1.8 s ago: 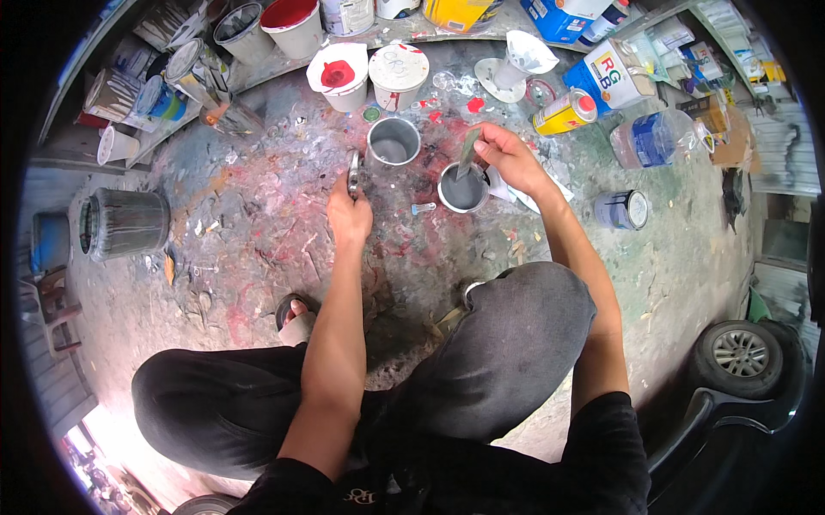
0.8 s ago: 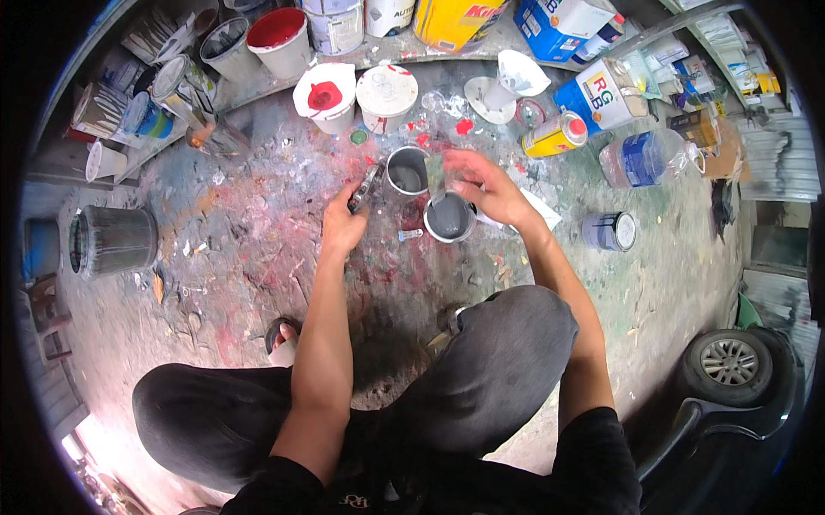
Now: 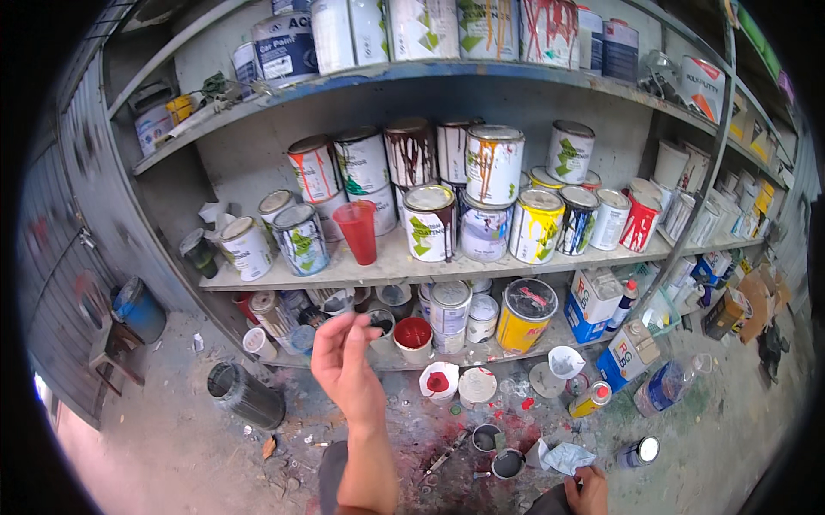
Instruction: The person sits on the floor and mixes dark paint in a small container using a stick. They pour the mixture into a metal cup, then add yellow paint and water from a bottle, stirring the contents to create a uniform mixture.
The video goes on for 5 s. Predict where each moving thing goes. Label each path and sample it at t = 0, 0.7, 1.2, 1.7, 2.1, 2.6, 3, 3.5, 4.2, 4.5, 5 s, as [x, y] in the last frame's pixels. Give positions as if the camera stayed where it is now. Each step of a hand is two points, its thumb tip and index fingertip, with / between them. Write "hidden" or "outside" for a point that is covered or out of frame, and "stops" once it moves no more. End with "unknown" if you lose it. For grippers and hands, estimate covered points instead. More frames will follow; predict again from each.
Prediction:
white paint can with yellow-brown drips: [494, 166] [494, 166] [504, 166] [533, 201] [637, 425] [637, 480] [627, 482] [616, 471] [573, 469] [553, 462] [549, 457]
round paint can lid with yellow underside: [495, 133] [495, 133] [504, 133] [540, 157] [638, 419] [644, 471] [644, 468] [622, 423] [372, 359] [278, 393] [284, 427]
left hand: [361, 331]/[356, 317] [388, 449]/[392, 427] [356, 468]/[352, 448] [376, 434]/[376, 421] [635, 451]/[651, 406] [628, 495]/[649, 470] [653, 461]/[662, 442] [613, 384]/[629, 387] [376, 360]/[396, 347] [284, 393]/[302, 381] [282, 423]/[299, 413]
right hand: [568, 481]/[573, 478] [582, 427]/[597, 414] [484, 153]/[548, 136] [526, 206]/[575, 159] [603, 443]/[658, 400] [599, 493]/[645, 466] [606, 498]/[655, 468] [591, 488]/[645, 457] [556, 488]/[595, 450] [541, 480]/[577, 443] [538, 470]/[570, 439]

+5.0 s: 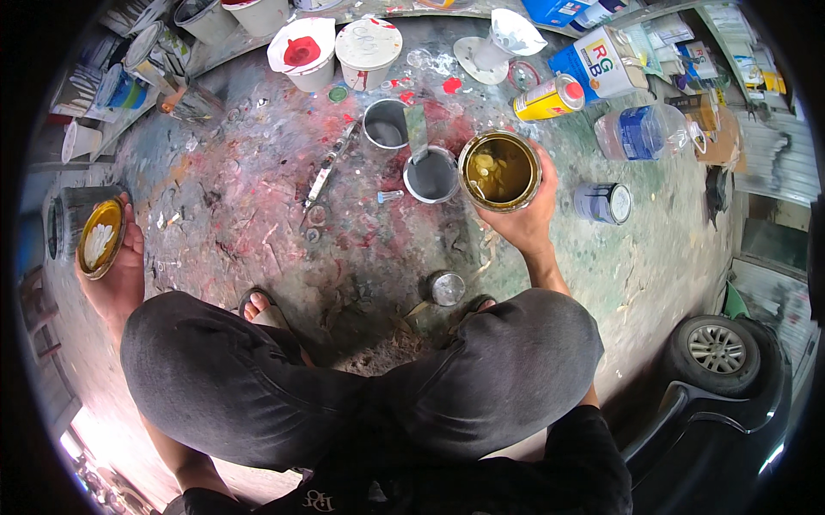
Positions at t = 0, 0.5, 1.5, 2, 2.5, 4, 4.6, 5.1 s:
white paint can with yellow-brown drips: [499, 173] [490, 175] [487, 167] [490, 164] [500, 171] [529, 178] [608, 89] hidden
round paint can lid with yellow underside: [102, 237] [107, 243] [114, 181] [222, 101] [362, 100] [554, 158] [612, 63] hidden
left hand: [86, 237]/[104, 203] [91, 245]/[109, 210] [82, 186]/[118, 140] [160, 64]/[218, 39] [394, 36]/[398, 8] [536, 198]/[580, 122] [622, 180]/outside [231, 321]/[213, 276]
right hand: [479, 195]/[537, 147] [478, 200]/[526, 147] [468, 195]/[515, 135] [474, 195]/[527, 131] [476, 203]/[532, 136] [474, 205]/[557, 127] [554, 106]/[652, 40] unknown

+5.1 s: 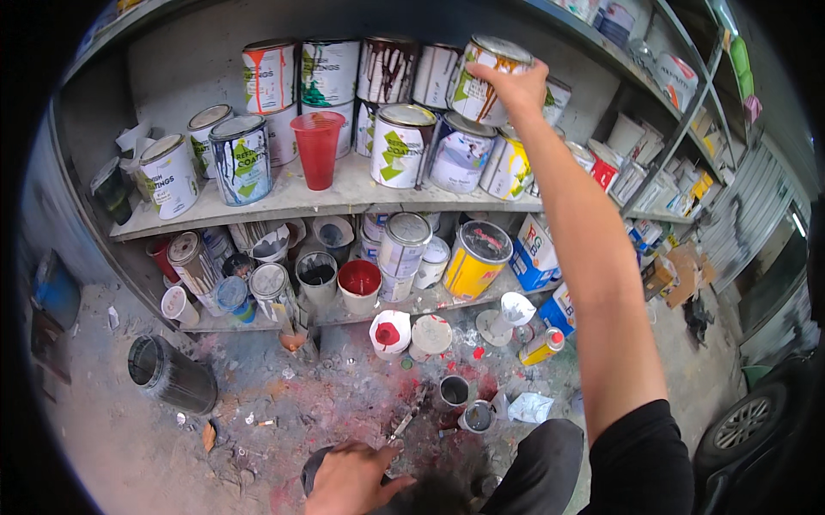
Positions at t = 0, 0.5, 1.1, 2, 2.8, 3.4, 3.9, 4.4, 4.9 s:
flat stirring stick: [468, 390] [468, 390] [478, 396] [498, 408] [491, 406] [490, 409] [491, 407] [496, 392] [496, 392]
left hand: [405, 484]/[392, 464] [377, 497]/[368, 463] [434, 437]/[429, 446] [454, 406]/[454, 409] [453, 407]/[454, 410] [454, 406]/[455, 408] [454, 405]/[455, 409] [451, 409]/[452, 412] [446, 415]/[447, 418]
right hand: [471, 73]/[532, 66] [499, 253]/[501, 224] [476, 402]/[479, 392] [494, 409]/[494, 403] [488, 405]/[490, 400] [484, 410]/[486, 406] [488, 407]/[490, 404] [513, 365]/[512, 371] [525, 301]/[534, 295]

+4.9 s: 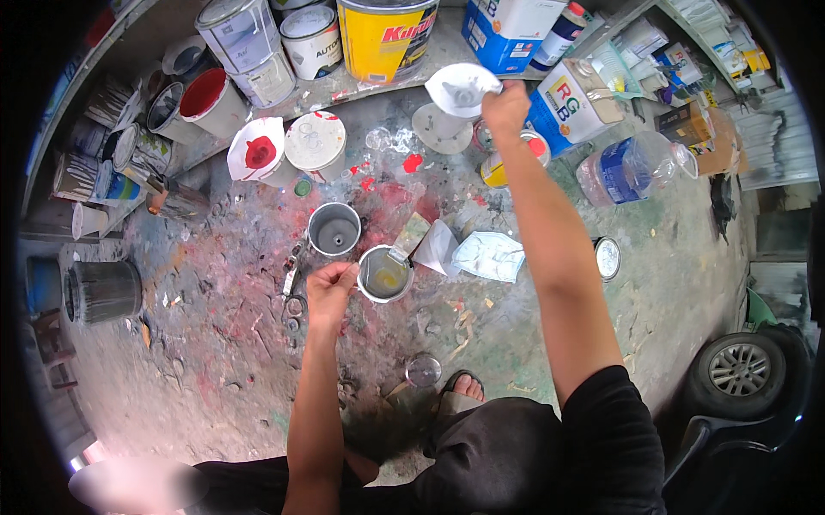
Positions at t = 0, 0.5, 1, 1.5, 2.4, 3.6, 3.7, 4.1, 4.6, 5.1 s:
white paper cone strainer: [462, 89] [365, 177] stops
clear plastic cup: [459, 107] [455, 107] [446, 120] [401, 173] [374, 201] [402, 174] [422, 137] [450, 104] [455, 111] [449, 118]
right hand: [491, 91]/[506, 86] [473, 97]/[490, 96] [469, 119]/[473, 116] [437, 169]/[443, 165] [415, 216]/[421, 214] [442, 174]/[447, 169] [459, 138]/[464, 135] [467, 109]/[473, 108] [470, 115]/[471, 122] [416, 250]/[433, 248]

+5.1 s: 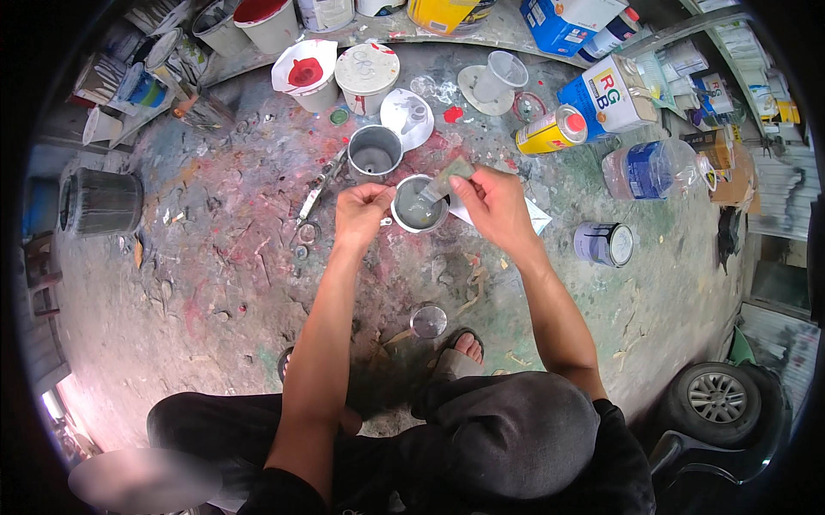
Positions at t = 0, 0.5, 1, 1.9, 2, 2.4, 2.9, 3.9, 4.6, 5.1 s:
flat stirring stick: [446, 180] [442, 194] [431, 181] [429, 188] [430, 175] [425, 206] [428, 204] [436, 200] [440, 186] [435, 195]
right hand: [453, 187]/[469, 190] [448, 202]/[466, 207] [445, 185]/[467, 188] [436, 193]/[458, 194] [445, 174]/[469, 177] [436, 210]/[454, 211] [438, 210]/[458, 214] [443, 204]/[463, 210] [453, 190]/[474, 199] [445, 201]/[462, 209]

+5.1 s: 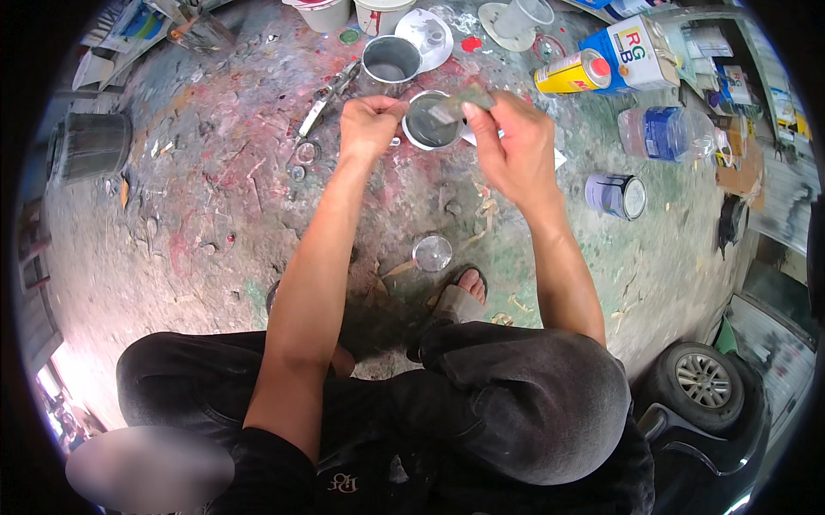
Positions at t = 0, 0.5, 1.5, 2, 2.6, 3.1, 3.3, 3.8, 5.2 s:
flat stirring stick: [458, 106] [455, 110] [481, 91] stops
large clear water bottle with blue label: [670, 133] [670, 133] [670, 133] [661, 130] [717, 172] [525, 225] stops
left hand: [405, 105]/[406, 111] [404, 104]/[404, 109] [377, 113]/[378, 115] [368, 117]/[371, 123] [405, 109]/[407, 113] [411, 109]/[411, 111] stops
right hand: [469, 111]/[486, 122] [465, 116]/[482, 124] [610, 113]/[617, 114] [683, 134]/[700, 153] [770, 208]/[794, 198] [543, 217]/[539, 173] [526, 213]/[515, 171] [514, 197]/[503, 156] [509, 186]/[495, 151]

